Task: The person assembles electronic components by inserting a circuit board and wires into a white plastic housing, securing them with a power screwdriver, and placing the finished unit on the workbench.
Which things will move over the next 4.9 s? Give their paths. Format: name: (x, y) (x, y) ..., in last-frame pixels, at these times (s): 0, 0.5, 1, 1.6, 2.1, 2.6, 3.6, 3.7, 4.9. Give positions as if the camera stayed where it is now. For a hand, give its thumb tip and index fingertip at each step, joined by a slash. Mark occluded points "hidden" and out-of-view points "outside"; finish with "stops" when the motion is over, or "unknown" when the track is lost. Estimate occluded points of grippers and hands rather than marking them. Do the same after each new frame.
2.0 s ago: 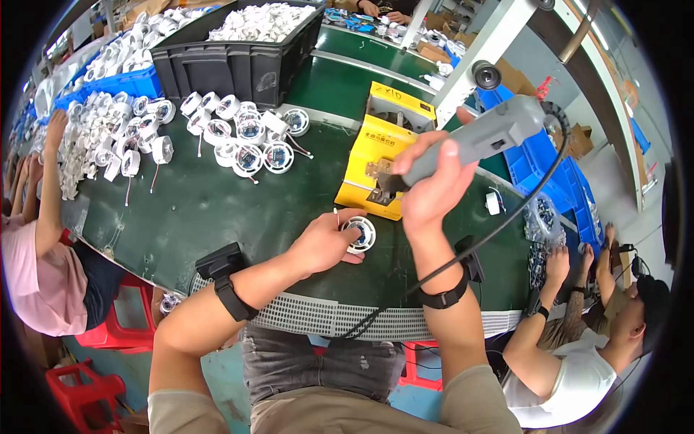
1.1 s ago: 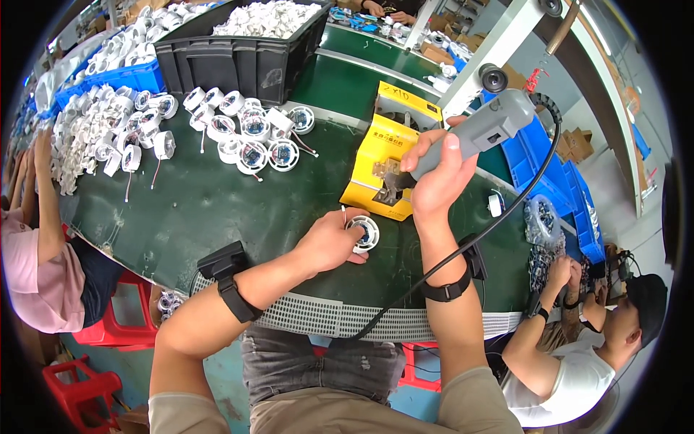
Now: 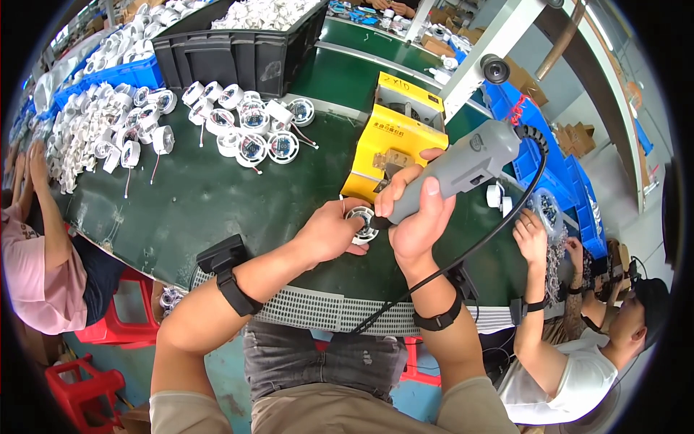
gray electric screwdriver: (461, 160) (452, 186) (397, 136) stops
white round housing with circuit board: (361, 225) (358, 223) (226, 112) hidden hidden (218, 105) stops
white round housing with circuit board: (493, 195) (493, 195) (492, 191) (466, 229) (377, 248) (366, 224) (366, 216) (364, 214) (371, 229)
left hand: (362, 219)/(369, 215) (366, 218)/(370, 213) (267, 139)/(247, 103) (340, 254)/(347, 246) (352, 267)/(363, 225) (355, 190)/(374, 202) (346, 207)/(360, 184) (351, 212)/(358, 180) (372, 228)/(383, 209)

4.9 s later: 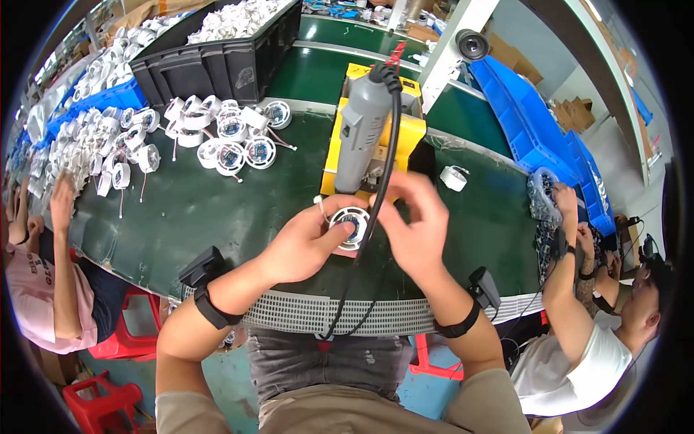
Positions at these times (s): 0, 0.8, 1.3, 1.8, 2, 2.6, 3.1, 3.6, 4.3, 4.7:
gray electric screwdriver: (362, 130) (454, 106) (450, 142) (427, 160) (423, 161) (398, 153) (349, 133) stops
white round housing with circuit board: (350, 228) (344, 223) (343, 220) (343, 222) (343, 222) (289, 178) hidden hidden hidden hidden
white round housing with circuit board: (453, 178) (453, 178) (453, 178) (453, 178) (453, 178) (453, 178) (455, 177) (370, 235) (342, 236) (337, 233)
left hand: (354, 227)/(365, 206) (346, 216)/(352, 208) (346, 213)/(350, 206) (347, 214)/(352, 209) (346, 213)/(350, 207) (289, 175)/(281, 154) (305, 203)/(303, 208) (362, 227)/(379, 212) (343, 218)/(360, 213) (329, 193)/(358, 215)
right hand: (374, 202)/(387, 171) (425, 104)/(433, 87) (413, 143)/(420, 120) (385, 167)/(394, 138) (380, 168)/(388, 141) (431, 184)/(417, 147) (449, 174)/(460, 167) (360, 255)/(379, 213) (380, 246)/(385, 238) (359, 254)/(361, 249)

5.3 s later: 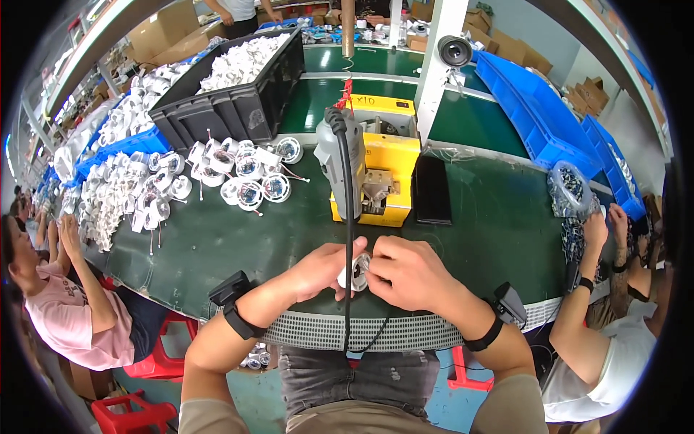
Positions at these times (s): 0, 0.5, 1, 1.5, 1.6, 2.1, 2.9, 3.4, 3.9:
gray electric screwdriver: (340, 163) (340, 163) (340, 163) (340, 163) (340, 163) (340, 163) (437, 119) (427, 123) (419, 174)
white round housing with circuit board: (355, 272) (354, 253) (361, 245) (365, 252) (369, 252) (365, 255) (357, 246) (358, 244) (355, 239)
left hand: (363, 239)/(375, 262) (341, 224)/(366, 229) (346, 232)/(370, 212) (355, 247)/(370, 210) (354, 247)/(368, 209) (373, 256)/(381, 233) (361, 242)/(368, 233) (360, 239)/(368, 233) (357, 232)/(363, 227)
right hand: (371, 275)/(384, 273) (396, 246)/(393, 237) (378, 252)/(377, 239) (374, 253)/(382, 236) (373, 255)/(379, 231) (379, 243)/(379, 226) (418, 124)/(429, 104) (404, 131)/(413, 114) (390, 185)/(396, 156)

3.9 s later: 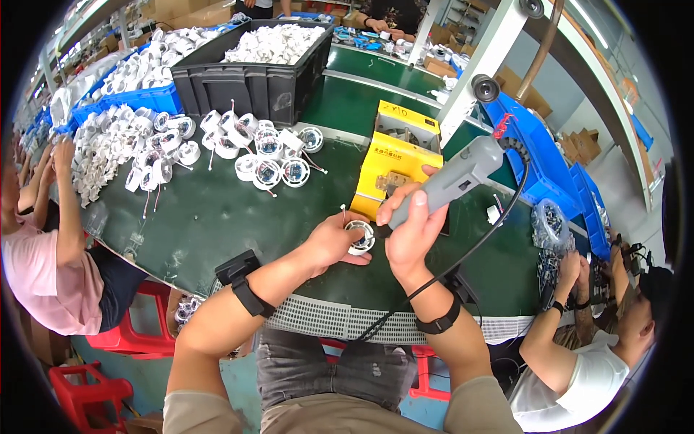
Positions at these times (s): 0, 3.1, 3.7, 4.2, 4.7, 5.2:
gray electric screwdriver: (447, 184) hidden hidden (391, 161) stops
right hand: (418, 190)/(423, 166) (356, 235)/(387, 216) (309, 312)/(317, 311) (328, 305)/(326, 304) (328, 355)/(324, 352) (430, 415)/(428, 414)

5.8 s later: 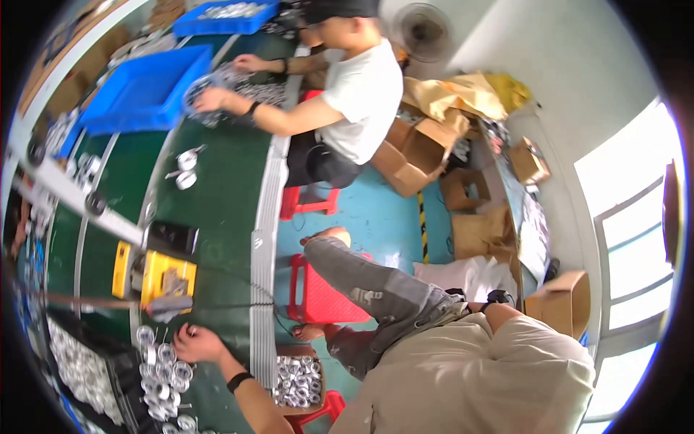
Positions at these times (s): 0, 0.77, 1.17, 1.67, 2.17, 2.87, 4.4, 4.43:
black round container with green lettering: hidden hidden (495, 132) (496, 135) (511, 141) (503, 136) hidden hidden
left hand: (186, 329)/(184, 327) (295, 335)/(280, 344) (388, 311)/(378, 306) (400, 329)/(393, 326) (410, 307)/(402, 307) (411, 303)/(401, 304) (291, 345)/(279, 348) (282, 345)/(271, 347)
right hand: (462, 317)/(456, 312) (486, 178)/(489, 184) (491, 138)/(500, 142) (493, 135)/(500, 137) (518, 144)/(513, 139) (509, 134)/(508, 138) (340, 236)/(336, 228) (326, 234)/(323, 226)

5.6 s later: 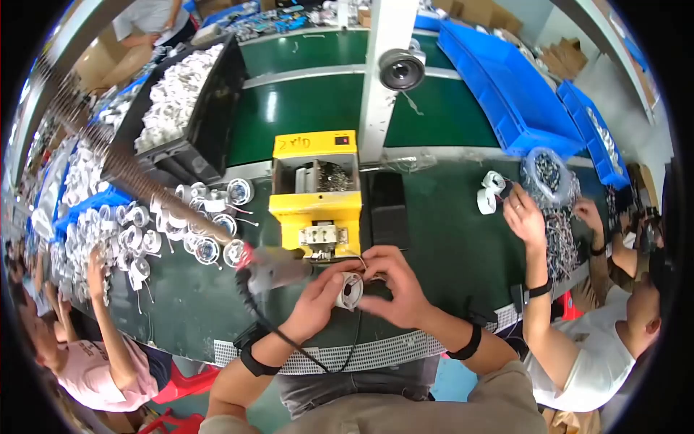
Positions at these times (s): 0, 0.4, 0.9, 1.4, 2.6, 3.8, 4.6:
gray electric screwdriver: (273, 269) (273, 269) (273, 269) (273, 269) (273, 269) (340, 228) (344, 250)
white round housing with circuit board: (348, 291) (336, 302) (333, 306) (341, 308) (354, 295) (347, 275) (336, 269)
left hand: (339, 276)/(357, 266) (328, 271)/(351, 271) (318, 261)/(348, 277) (339, 273)/(358, 279) (358, 294)/(355, 250) (348, 274)/(352, 260) (337, 266)/(343, 253)
right hand: (360, 296)/(368, 276) (371, 282)/(355, 279) (359, 303)/(361, 306) (353, 304)/(355, 298) (362, 287)/(362, 268) (336, 200)/(330, 171) (340, 225)/(332, 202)

